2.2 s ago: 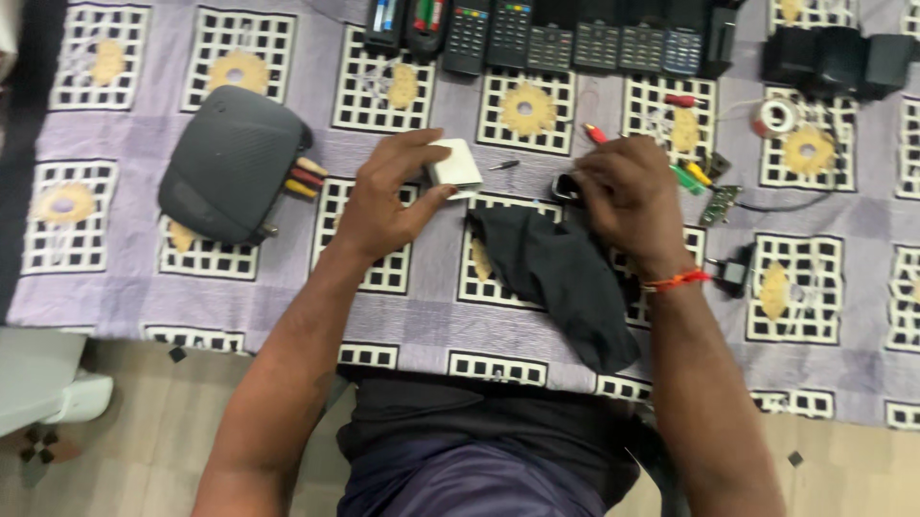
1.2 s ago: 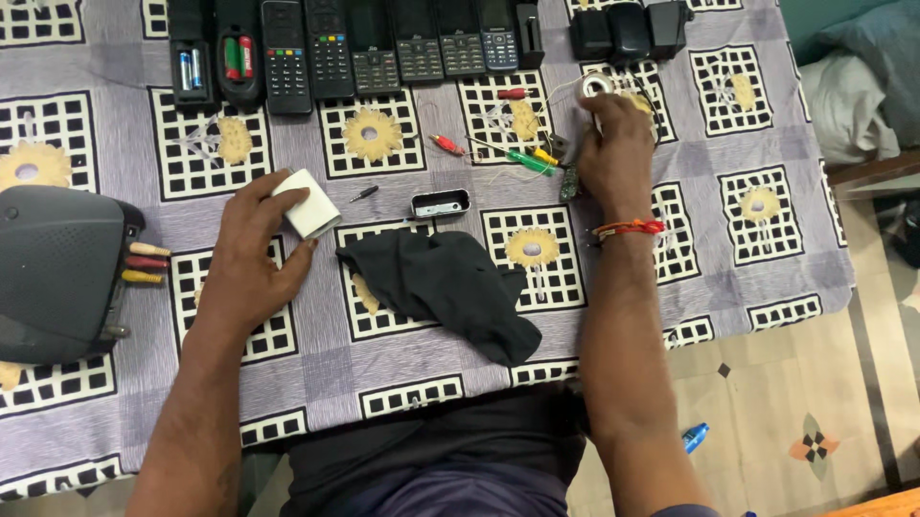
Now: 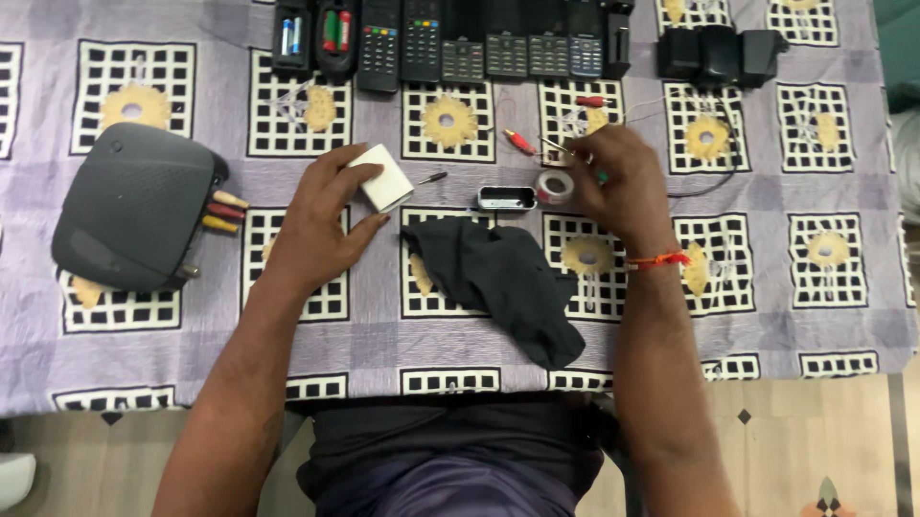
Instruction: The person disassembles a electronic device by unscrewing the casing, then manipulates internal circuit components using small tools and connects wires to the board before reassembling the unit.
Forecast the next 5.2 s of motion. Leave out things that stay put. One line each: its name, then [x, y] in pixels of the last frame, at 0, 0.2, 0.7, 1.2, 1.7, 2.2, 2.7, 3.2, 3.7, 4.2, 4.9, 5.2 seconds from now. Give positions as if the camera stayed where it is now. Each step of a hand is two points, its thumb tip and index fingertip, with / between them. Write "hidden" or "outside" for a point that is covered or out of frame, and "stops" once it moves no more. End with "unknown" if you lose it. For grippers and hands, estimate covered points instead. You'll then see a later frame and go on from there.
white charger casing: [382, 177] [384, 177] [373, 177] [374, 179] [368, 186] [376, 187] [376, 187] [380, 186] [380, 181] [375, 175] [358, 173] [358, 173]
red alligator clip: [591, 101] [586, 103] [572, 110] [556, 117] [446, 197] [450, 191] [449, 193] [476, 214] stops
black two-pin plug cap: [657, 251] [657, 251] [657, 251] [657, 251] [657, 251] [657, 251] [657, 251] [657, 251] [672, 262] [669, 246] [487, 262] [461, 279]
black cloth: [500, 279] [500, 279] [500, 279] [500, 279] [500, 279] [500, 279] [500, 279] [500, 279] [500, 279] [500, 279] [486, 294] [480, 315]
left hand: [382, 219]/[375, 170] [386, 217]/[375, 168] [381, 218]/[371, 168] [381, 219]/[368, 171] [354, 204]/[360, 167] [360, 207]/[367, 171] [360, 207]/[368, 174] [371, 216]/[370, 174] [376, 217]/[374, 175] [372, 213]/[369, 169] [443, 265]/[445, 228] [450, 306]/[464, 253]
right hand: [572, 162]/[569, 149] [600, 131]/[583, 113] [609, 128]/[603, 121] [568, 129]/[566, 119] [468, 198]/[466, 198] [475, 198]/[468, 195] [474, 198]/[461, 195] [501, 184]/[499, 178] [657, 250]/[682, 227] [662, 257]/[679, 231] [513, 267]/[504, 255] [489, 286]/[478, 271]

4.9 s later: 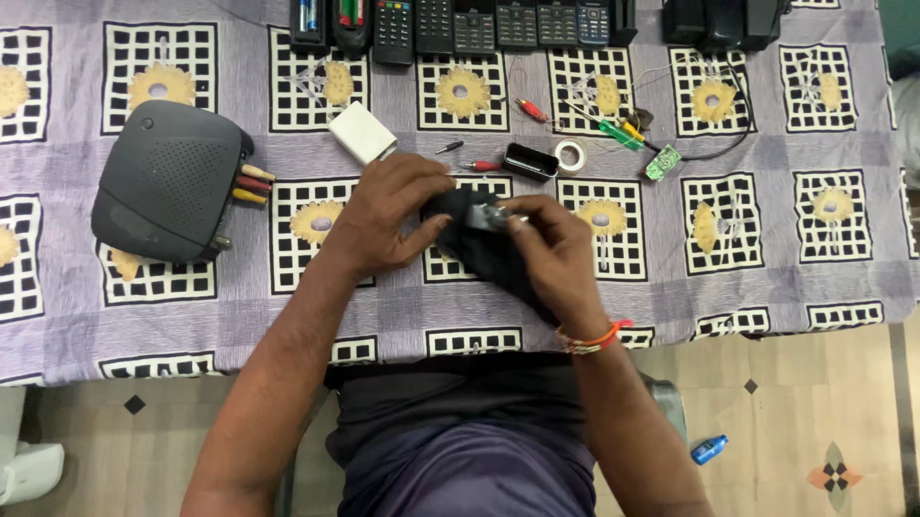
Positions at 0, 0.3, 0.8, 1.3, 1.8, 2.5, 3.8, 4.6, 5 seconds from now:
black two-pin plug cap: [486, 218] [461, 234] [545, 214] [533, 246] stops
black cloth: [486, 250] [481, 270] [488, 260] [338, 251] [329, 212] stops
small green circuit board: [661, 164] [661, 164] [661, 164] [654, 169] [638, 214] [554, 128] [550, 128] [561, 134] [552, 150]
black charger casing: [530, 161] [530, 161] [530, 161] [530, 161] [530, 161] [530, 161] [535, 98] [531, 71] [538, 68]
left hand: [444, 221]/[445, 183] [453, 259]/[465, 208] [408, 253]/[400, 249] [264, 151]/[268, 185] [435, 150]/[424, 123] [520, 148]/[517, 116] [484, 174]/[502, 140] [489, 161]/[498, 127] [480, 156]/[497, 119]
right hand: [512, 220]/[502, 209] [490, 238]/[478, 225] [561, 232]/[558, 213] [651, 192]/[666, 164] [640, 223]/[651, 185] [579, 112]/[548, 113] [577, 121]/[571, 111] [585, 119]/[580, 108] [574, 128]/[561, 123]

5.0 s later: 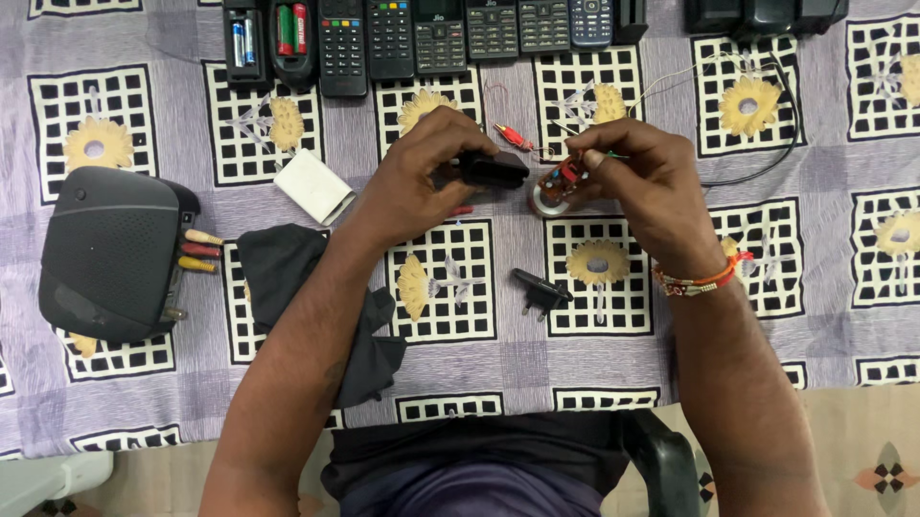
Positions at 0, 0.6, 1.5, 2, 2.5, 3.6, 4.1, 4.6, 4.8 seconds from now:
small green circuit board: [565, 177] [561, 196] [533, 180] [522, 184] [518, 183] [577, 142] [577, 160] [571, 166] [567, 168]
black charger casing: [492, 171] [481, 156] [487, 151] [498, 159] [503, 159] [505, 170] [509, 192] [506, 188] [500, 186]
left hand: [476, 191]/[491, 151] [470, 177]/[473, 140] [489, 175]/[469, 139] [503, 187]/[487, 152] [497, 181]/[486, 149] [502, 191]/[491, 156] [504, 211]/[507, 174] [509, 209]/[506, 168] [518, 211]/[510, 160]
right hand: [591, 153]/[574, 146] [575, 161]/[561, 160] [527, 210]/[534, 148] [511, 215]/[538, 160] [507, 213]/[534, 163] [600, 139]/[576, 130] [579, 161]/[575, 135] [573, 164]/[569, 139] [570, 165]/[566, 144]

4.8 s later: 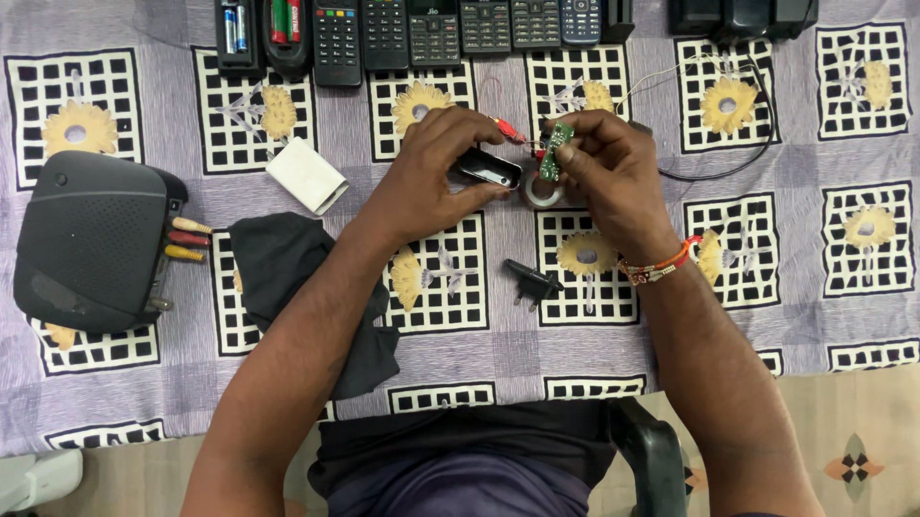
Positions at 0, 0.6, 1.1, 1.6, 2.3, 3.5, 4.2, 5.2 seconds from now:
small green circuit board: [553, 152] [539, 165] [539, 167] [558, 151] [554, 154] [517, 177] [555, 147] [557, 155]
left hand: [505, 194]/[498, 142] [520, 198]/[518, 179] [517, 192]/[514, 179] [509, 214]/[511, 147] [471, 195]/[485, 155] [482, 208]/[493, 167] [485, 201]/[481, 145] [508, 222]/[508, 120]
right hand: [557, 149]/[553, 128] [546, 160]/[541, 142] [544, 163]/[538, 143] [563, 152]/[561, 126] [569, 158]/[562, 138] [535, 184]/[529, 172] [564, 156]/[575, 140] [566, 157]/[575, 149]

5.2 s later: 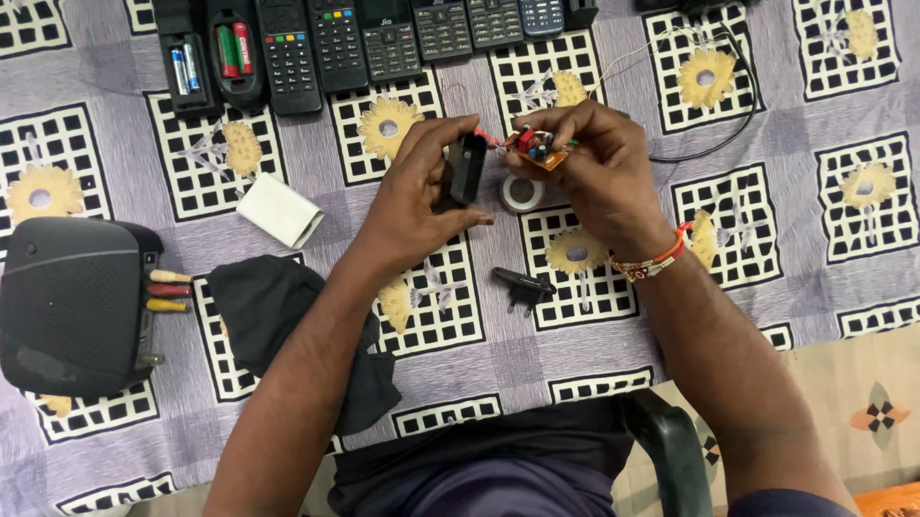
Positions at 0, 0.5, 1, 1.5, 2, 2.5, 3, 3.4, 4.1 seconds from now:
small green circuit board: [539, 149] [521, 153] [512, 157] [500, 162] [488, 166] [489, 164] [486, 175] [481, 177] [479, 178]
left hand: [497, 226]/[483, 120] [494, 221]/[481, 119] [495, 220]/[484, 125] [496, 223]/[483, 129] [492, 218]/[473, 132] [488, 215]/[475, 130] [481, 217]/[474, 141] [484, 221]/[478, 143] [488, 223]/[479, 144]
right hand: [549, 150]/[557, 141] [542, 148]/[544, 156] [511, 169]/[520, 120] [494, 178]/[508, 134] [483, 193]/[503, 159] [498, 187]/[507, 157] [499, 201]/[505, 171] [496, 201]/[503, 175] [492, 201]/[497, 177]

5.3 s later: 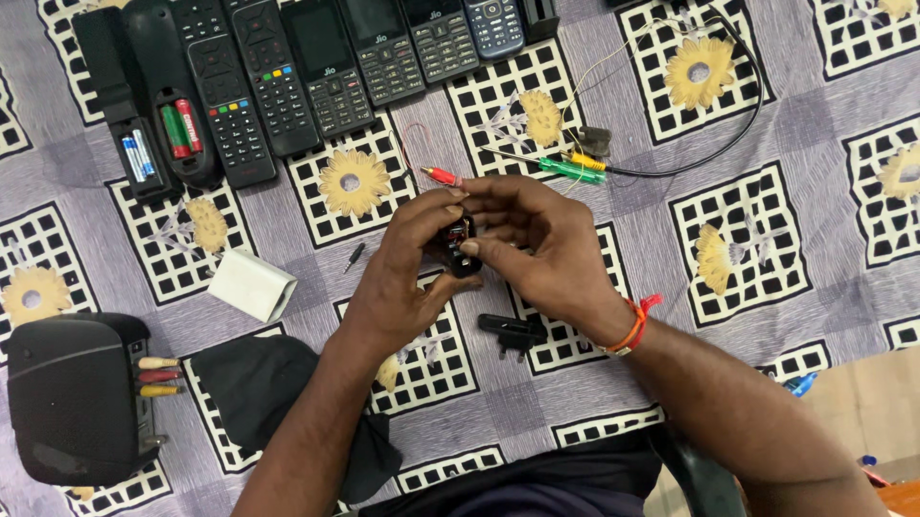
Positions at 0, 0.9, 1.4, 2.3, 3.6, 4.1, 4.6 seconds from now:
small green circuit board: [457, 241] hidden hidden hidden hidden [464, 214] [460, 218]
black charger casing: [459, 247] [452, 229] [454, 228] [465, 270] [457, 220] [465, 214] [460, 220]
left hand: [481, 285]/[457, 212] [453, 257]/[443, 207] [454, 256]/[448, 209] [452, 262]/[453, 281] [445, 243]/[439, 201] [453, 251]/[437, 207] [446, 244]/[429, 211]
right hand: [474, 247]/[471, 186] [470, 249]/[468, 200] [480, 246]/[475, 200] [493, 261]/[503, 248] [477, 247]/[470, 196] [492, 220]/[482, 186] [488, 224]/[477, 192]

